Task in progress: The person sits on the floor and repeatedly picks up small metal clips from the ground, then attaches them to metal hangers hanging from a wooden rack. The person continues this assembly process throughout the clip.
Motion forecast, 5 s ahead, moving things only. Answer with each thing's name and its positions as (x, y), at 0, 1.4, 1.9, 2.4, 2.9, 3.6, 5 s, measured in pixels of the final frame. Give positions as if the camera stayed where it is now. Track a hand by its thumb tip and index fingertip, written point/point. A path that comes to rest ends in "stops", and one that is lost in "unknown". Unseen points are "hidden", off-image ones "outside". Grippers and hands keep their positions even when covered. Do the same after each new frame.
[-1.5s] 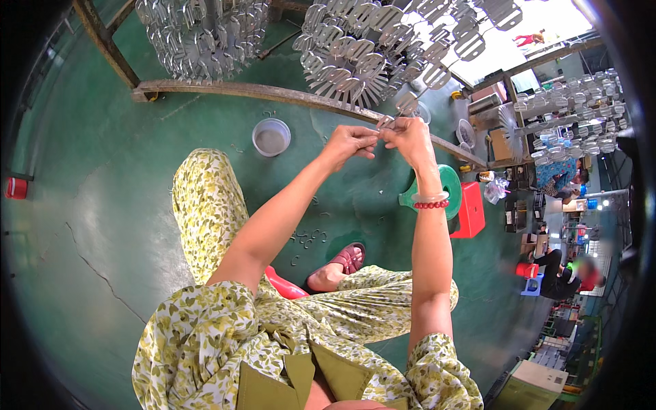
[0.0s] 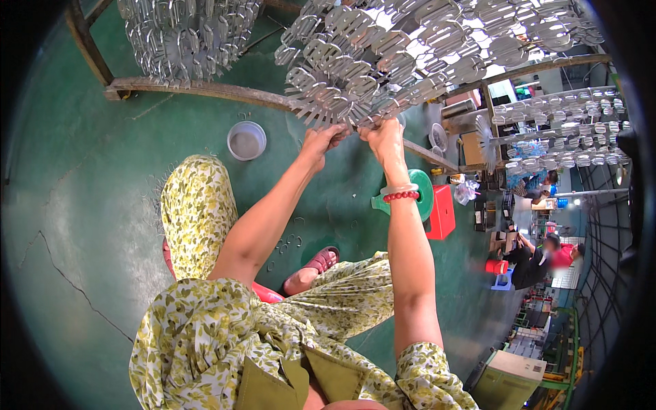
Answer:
hanging metal spoke rack loaded with silver buckles: (400, 51) (387, 49) (384, 46) (388, 54) (345, 85) stops
flat silver slotted buckle: hidden hidden hidden (345, 126) (346, 126) (349, 127) (377, 172)
left hand: (341, 126)/(344, 126) (339, 125)/(338, 120) (329, 119)/(335, 115) (330, 121)/(341, 120) (340, 146)/(334, 151) (351, 125)/(343, 123) (258, 245)/(252, 244)
right hand: (361, 128)/(366, 124) (365, 136)/(370, 128) (350, 118)/(351, 127) (362, 124)/(364, 135) (355, 132)/(361, 135) (364, 125)/(370, 114) (381, 172)/(382, 166)

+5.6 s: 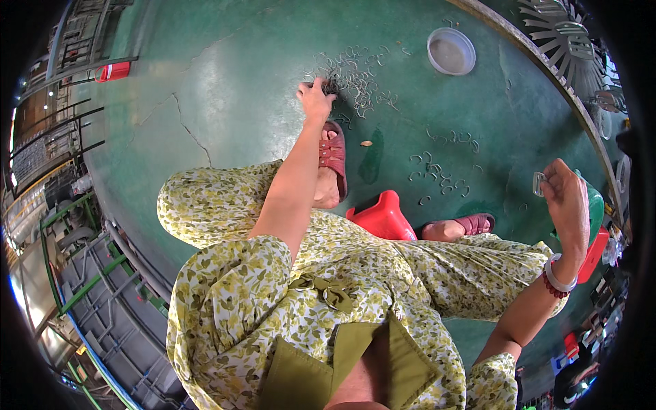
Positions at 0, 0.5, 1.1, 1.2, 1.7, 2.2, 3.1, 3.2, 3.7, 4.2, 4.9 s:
flat silver slotted buckle: (539, 184) (536, 183) (533, 181) (532, 180) (530, 181) (532, 182) (531, 176) (530, 178) (527, 187) (524, 183) (495, 153)
small curved wire clip: hidden hidden hidden hidden hidden hidden hidden hidden hidden (320, 115) (322, 80)
left hand: (331, 97)/(325, 81) (317, 92)/(319, 88) (315, 89)/(315, 88) (315, 80)/(317, 78) (335, 113)/(327, 115) (312, 114)/(307, 108) (304, 94)/(304, 93) (305, 92)/(307, 90) (315, 117)/(313, 115) (321, 119)/(319, 117) (327, 80)/(328, 83)
right hand: (547, 186)/(551, 179) (544, 184)/(548, 178) (541, 182)/(546, 177) (539, 181)/(544, 175) (538, 181)/(541, 175) (540, 184)/(543, 176) (539, 178)/(541, 170) (538, 180)/(540, 171) (536, 187)/(538, 178) (531, 184)/(536, 176) (510, 158)/(503, 138)

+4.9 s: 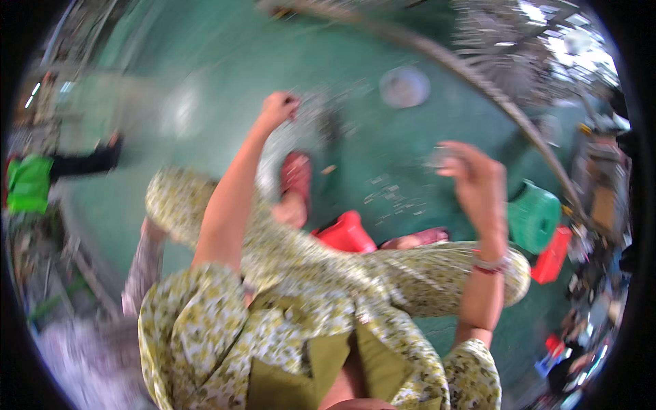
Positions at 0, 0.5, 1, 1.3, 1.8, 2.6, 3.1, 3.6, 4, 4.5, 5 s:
flat silver slotted buckle: (439, 158) (481, 142) (486, 121) (482, 101) (502, 113) (497, 120) (505, 118) (512, 106) (512, 103) (505, 117) (501, 114)
small curved wire clip: (295, 102) (485, 133) (501, 107) (492, 89) (514, 106) hidden hidden hidden hidden hidden hidden
small curved wire clip: hidden hidden hidden hidden hidden hidden (404, 160) (413, 159) (465, 129) (491, 121) hidden
left hand: (300, 103)/(300, 106) (481, 139)/(482, 130) (487, 107)/(487, 102) (484, 90)/(486, 85) (509, 107)/(507, 100) (487, 105)/(489, 99) (397, 158)/(396, 156) (406, 157)/(407, 155) (466, 130)/(466, 132) (486, 121)/(489, 123) (463, 105)/(469, 114)
right hand: (453, 162)/(446, 145) (479, 146)/(488, 129) (508, 86)/(535, 98) (510, 76)/(528, 86) (525, 109)/(531, 108) (495, 124)/(500, 123) (504, 126)/(507, 117) (506, 111)/(511, 113) (510, 108)/(514, 110) (502, 124)/(504, 121) (493, 121)/(498, 124)

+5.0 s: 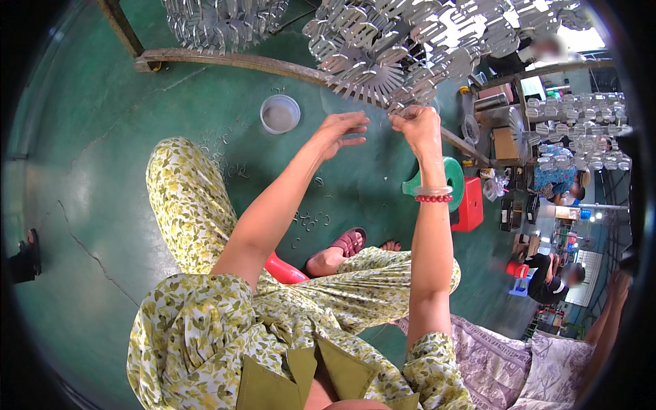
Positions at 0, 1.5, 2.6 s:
hanging metal spoke rack loaded with silver buckles: (410, 43) (426, 28) (445, 9)
flat silver slotted buckle: (398, 108) (396, 99) (421, 83)
left hand: (361, 111)/(366, 117) (370, 100)/(372, 100) (363, 106)/(358, 90)
right hand: (392, 116)/(397, 117) (389, 103)/(396, 107) (420, 81)/(419, 84)

